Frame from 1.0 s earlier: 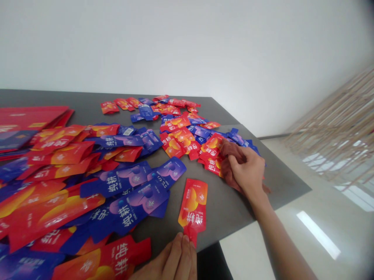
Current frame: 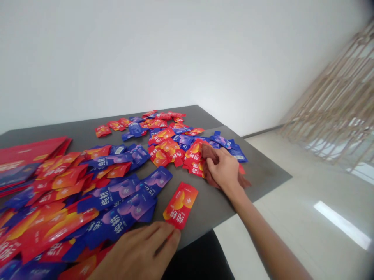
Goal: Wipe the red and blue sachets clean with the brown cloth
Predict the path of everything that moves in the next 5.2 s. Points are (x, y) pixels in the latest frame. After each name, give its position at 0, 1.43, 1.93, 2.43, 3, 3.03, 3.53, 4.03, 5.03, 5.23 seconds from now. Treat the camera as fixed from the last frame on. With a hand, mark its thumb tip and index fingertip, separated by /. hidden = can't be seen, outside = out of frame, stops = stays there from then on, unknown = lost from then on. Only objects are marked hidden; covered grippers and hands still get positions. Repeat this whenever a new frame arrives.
red sachet: (181, 206) (177, 193) hidden hidden (195, 154) (197, 154) hidden hidden (69, 150) (69, 150)
left hand: (167, 241)/(179, 235) (206, 193)/(201, 185) unknown

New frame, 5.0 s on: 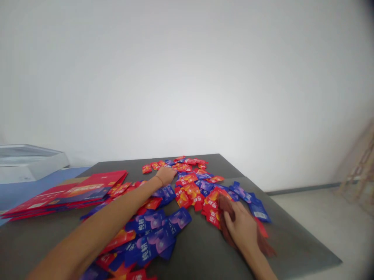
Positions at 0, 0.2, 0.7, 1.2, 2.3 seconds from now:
red sachet: hidden hidden hidden (188, 157) (199, 251)
left hand: (176, 180)/(176, 173) (186, 173)/(184, 168) (187, 169)/(185, 165) (189, 159)/(186, 154) (210, 238)/(210, 228)

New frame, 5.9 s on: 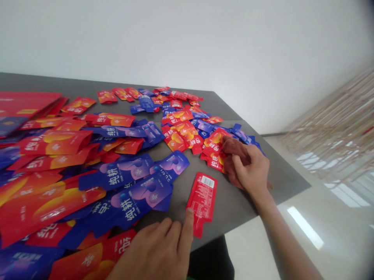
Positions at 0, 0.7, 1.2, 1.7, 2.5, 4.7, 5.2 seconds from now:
left hand: (174, 236)/(191, 216) (180, 234)/(188, 228) (177, 235)/(189, 213) stops

